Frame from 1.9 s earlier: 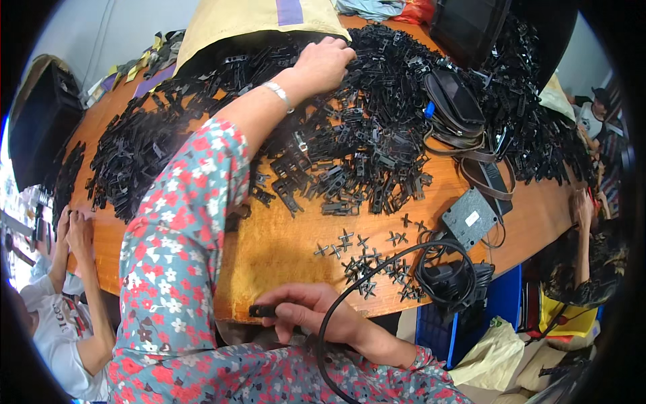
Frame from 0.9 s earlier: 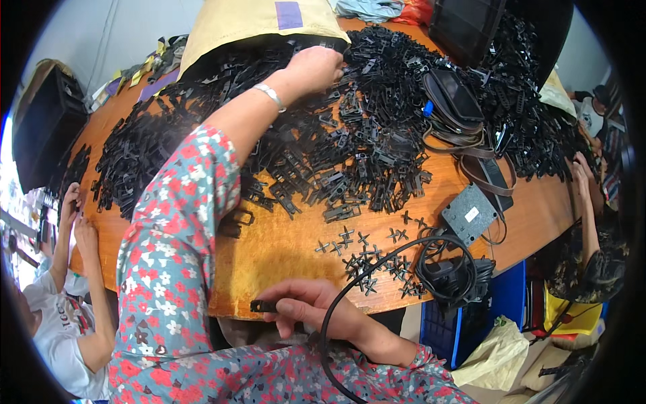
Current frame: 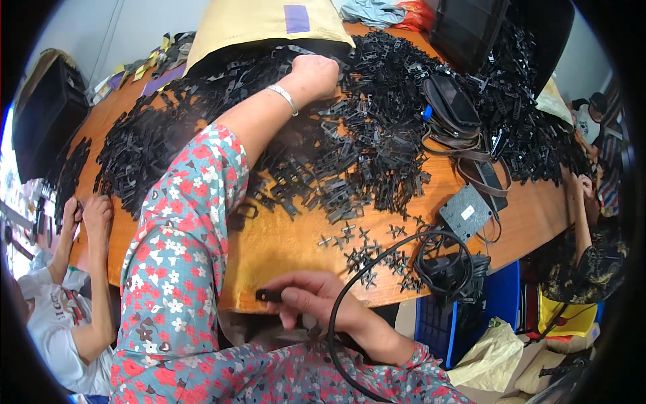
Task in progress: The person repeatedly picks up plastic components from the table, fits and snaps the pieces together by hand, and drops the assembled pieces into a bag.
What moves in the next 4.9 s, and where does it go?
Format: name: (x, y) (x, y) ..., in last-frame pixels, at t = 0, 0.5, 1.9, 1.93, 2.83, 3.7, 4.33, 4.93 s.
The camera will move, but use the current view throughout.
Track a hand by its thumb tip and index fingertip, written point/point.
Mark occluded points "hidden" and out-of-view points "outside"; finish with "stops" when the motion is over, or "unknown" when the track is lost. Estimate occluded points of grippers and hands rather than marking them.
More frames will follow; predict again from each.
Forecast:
black plastic buckle body: (268, 295) (287, 270) (267, 266) (267, 266) (272, 270) (253, 283) (253, 301) (251, 342)
black plastic cover piece: hidden (293, 126) hidden hidden (273, 227) (228, 277) (236, 292) hidden
left hand: (325, 83)/(322, 80) (286, 137)/(291, 121) (279, 216)/(270, 209) (271, 218)/(263, 213) (268, 231)/(267, 223) (234, 293)/(230, 265) (244, 310)/(239, 283) (216, 329)/(268, 315)
right hand: (282, 295)/(264, 289) (300, 270)/(282, 264) (288, 266)/(274, 265) (282, 263)/(269, 266) (288, 267)/(271, 270) (259, 298)/(259, 276) (248, 308)/(250, 284) (242, 338)/(238, 330)

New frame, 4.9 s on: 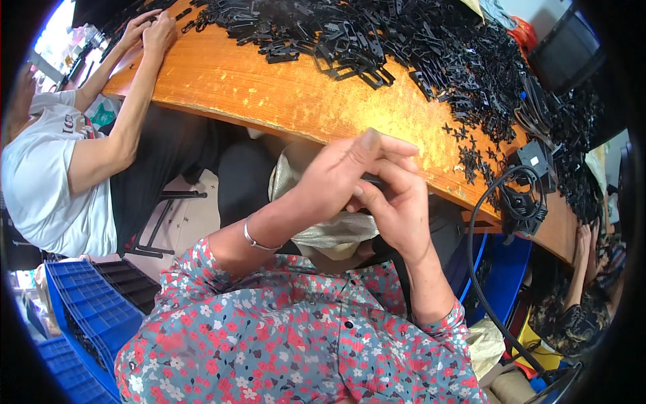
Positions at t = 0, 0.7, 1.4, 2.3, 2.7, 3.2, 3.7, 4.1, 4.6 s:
black plastic buckle body: (371, 184) (329, 193) hidden hidden hidden hidden hidden hidden hidden
black plastic buckle frame: hidden hidden (355, 76) (387, 122) (386, 121) (389, 121) (388, 124) (388, 124) (391, 132)
small black plastic insert: hidden hidden hidden (441, 95) (442, 89) (400, 111) (390, 119) hidden hidden
left hand: (372, 134)/(407, 156) (313, 121)/(338, 131) (344, 79)/(352, 71) (385, 107)/(382, 101) (381, 126)/(388, 104) (380, 127)/(392, 90) (380, 130)/(391, 90) (378, 129)/(390, 92) (388, 129)/(391, 120)
right hand: (351, 181)/(350, 171) (333, 199)/(323, 192) (458, 116)/(459, 114) (449, 91)/(448, 88) (447, 82)/(446, 86) (407, 115)/(407, 111) (400, 121)/(402, 118) (399, 125)/(400, 122) (399, 133)/(403, 129)

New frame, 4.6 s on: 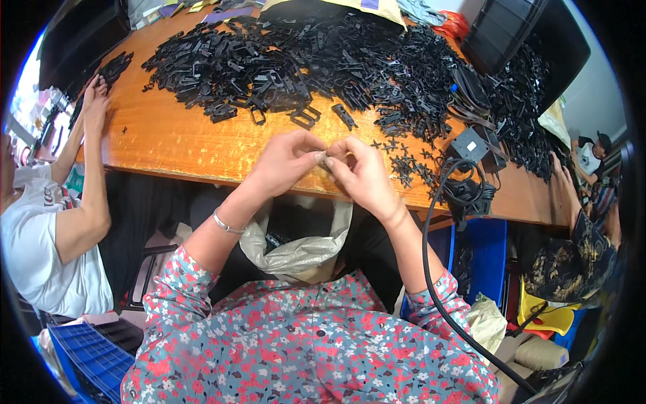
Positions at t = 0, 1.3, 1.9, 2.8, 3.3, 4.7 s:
black plastic buckle frame: (324, 161) (346, 155) (329, 168) (325, 174) (304, 189) (294, 208)
black plastic cover piece: hidden (326, 148) (313, 150) (319, 165) hidden hidden
left hand: (321, 158)/(323, 150) (334, 158)/(332, 133) (311, 158)/(314, 147) (324, 178)/(323, 155) (293, 145)/(324, 144) (273, 150)/(297, 150)
right hand: (330, 160)/(334, 156) (360, 158)/(343, 151) (333, 177)/(334, 161) (322, 184)/(329, 166) (308, 203)/(306, 193) (297, 219)/(285, 214)

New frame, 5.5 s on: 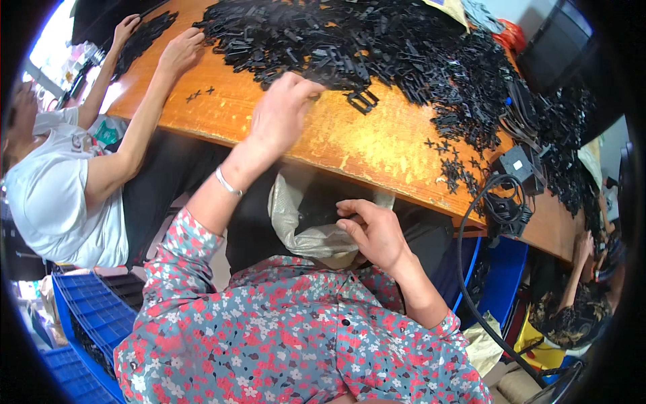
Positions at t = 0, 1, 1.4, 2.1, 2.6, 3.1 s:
black plastic buckle frame: hidden (366, 125) (374, 138) stops
left hand: (307, 104)/(315, 90) (358, 136)/(364, 131) (363, 145)/(369, 140) (360, 134)/(367, 128) (394, 124)/(400, 114) (390, 124)/(396, 113)
right hand: (343, 223)/(345, 202) (439, 117)/(442, 114) (437, 119)/(439, 112) (430, 118)/(431, 112) (405, 134)/(414, 131) (410, 133)/(417, 131)

